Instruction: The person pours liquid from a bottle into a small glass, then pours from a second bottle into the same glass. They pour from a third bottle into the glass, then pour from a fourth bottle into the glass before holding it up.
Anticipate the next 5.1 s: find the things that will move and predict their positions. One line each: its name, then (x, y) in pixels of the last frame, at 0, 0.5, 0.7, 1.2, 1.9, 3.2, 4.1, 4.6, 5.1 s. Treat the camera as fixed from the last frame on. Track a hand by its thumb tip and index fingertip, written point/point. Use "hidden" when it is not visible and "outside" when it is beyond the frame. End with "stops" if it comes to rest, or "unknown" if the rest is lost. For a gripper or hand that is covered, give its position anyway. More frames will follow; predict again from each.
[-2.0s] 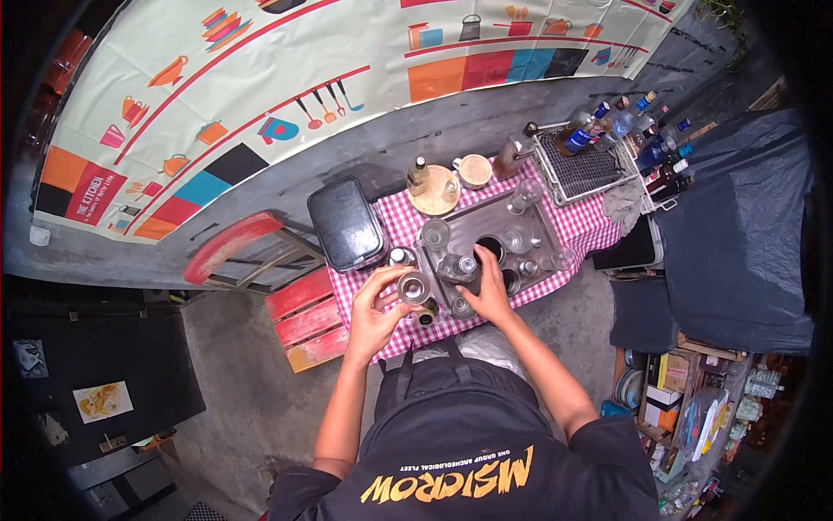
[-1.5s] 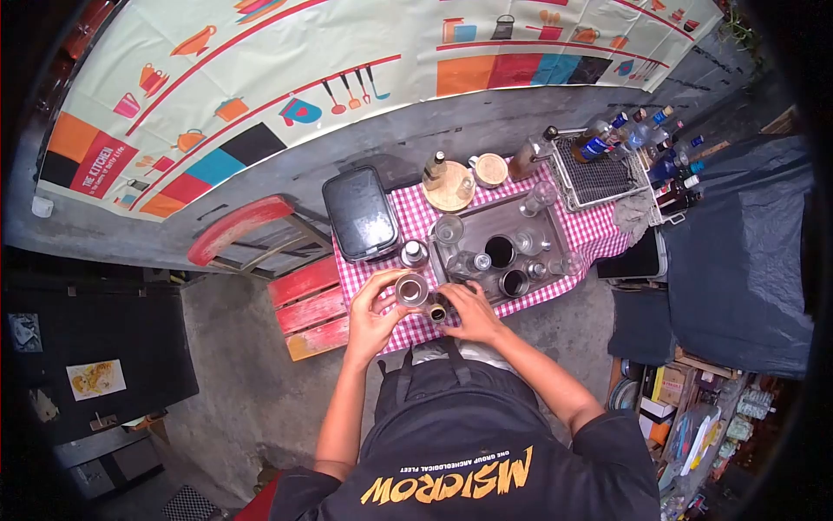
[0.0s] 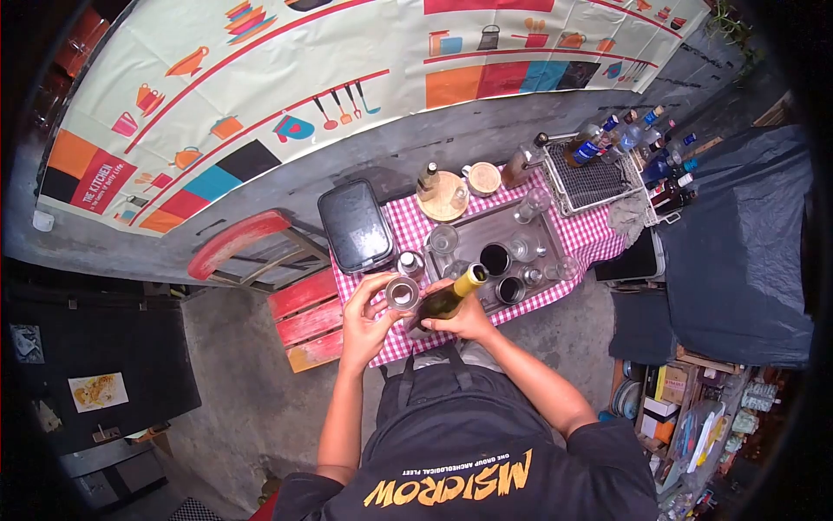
small metal measuring cup (jigger): (402, 293) (425, 283) (453, 280) (513, 283) (557, 299) (575, 300) (580, 297) (583, 299) (570, 297)
dark green wine bottle with yellow neck: (445, 300) (511, 298) (557, 302) (612, 314) (627, 336) (646, 335) (654, 333) (655, 336) (637, 334)
left hand: (404, 310)/(394, 276) (428, 300)/(423, 264) (454, 296)/(450, 259) (505, 302)/(517, 263) (549, 321)/(564, 278) (565, 316)/(585, 283) (569, 312)/(589, 278) (573, 317)/(592, 280) (561, 319)/(576, 274)
right hand: (424, 324)/(428, 294) (482, 323)/(488, 285) (522, 320)/(529, 288) (586, 340)/(599, 311) (615, 361)/(629, 335) (634, 362)/(646, 333) (639, 359)/(648, 336) (636, 359)/(646, 335) (607, 355)/(616, 328)

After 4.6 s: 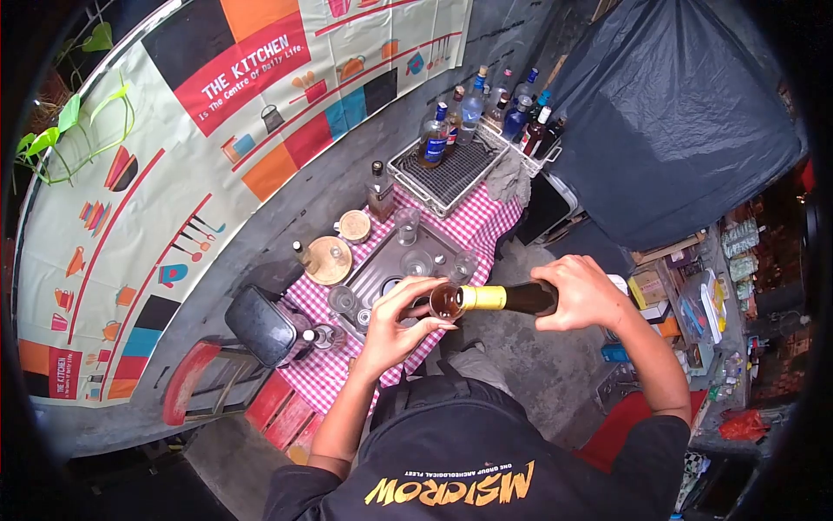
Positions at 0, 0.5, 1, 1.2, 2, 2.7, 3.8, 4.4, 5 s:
small metal measuring cup (jigger): (445, 302) (429, 307) (373, 317) (348, 331) (302, 380) (309, 383) (375, 340) (434, 318) (515, 291)
dark green wine bottle with yellow neck: (531, 298) (505, 308) (459, 326) (434, 341) (362, 364) (367, 369) hidden (355, 368) (355, 368)
drinking glass of dark liquid: (424, 309) (424, 309) (424, 309) (424, 309) (424, 309) (424, 309) (425, 310) (443, 304) (520, 283)
left hand: (446, 322)/(444, 281) (433, 330)/(423, 285) (384, 340)/(364, 299) (361, 350)/(336, 314) (317, 391)/(288, 369) (318, 392)/(294, 372) (392, 354)/(364, 325) (447, 332)/(425, 306) (524, 306)/(507, 278)
right hand: (544, 320)/(545, 291) (513, 332)/(510, 302) (449, 351)/(443, 324) (414, 368)/(408, 343) (348, 385)/(340, 366) (353, 383)/(343, 368) (427, 328)/(425, 291) (440, 322)/(437, 289) (513, 308)/(511, 266)

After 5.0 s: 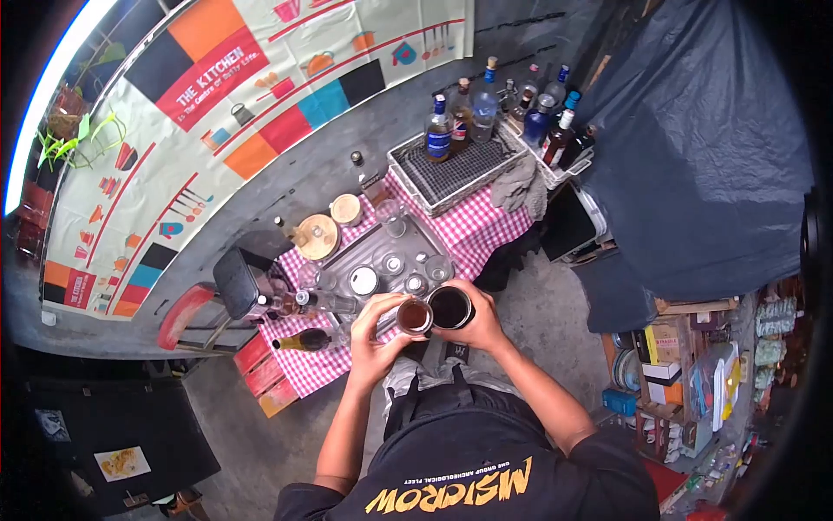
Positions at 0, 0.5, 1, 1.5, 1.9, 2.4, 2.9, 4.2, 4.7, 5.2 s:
small metal measuring cup (jigger): (414, 315) (468, 310) (484, 307) (491, 309) (497, 311) (499, 313) stops
drinking glass of dark liquid: (449, 307) (481, 313) (496, 313) (501, 316) (502, 317) stops
left hand: (421, 335)/(407, 299) (469, 329)/(462, 291) (478, 326)/(479, 286) (485, 330)/(489, 290) (488, 331)/(496, 290) (494, 335)/(499, 292) (494, 337)/(502, 295) (493, 339)/(505, 299) stops
right hand: (433, 332)/(445, 286) (457, 339)/(471, 288) (469, 340)/(484, 285) (473, 344)/(489, 288) (475, 344)/(492, 287) (478, 345)/(493, 287) stops

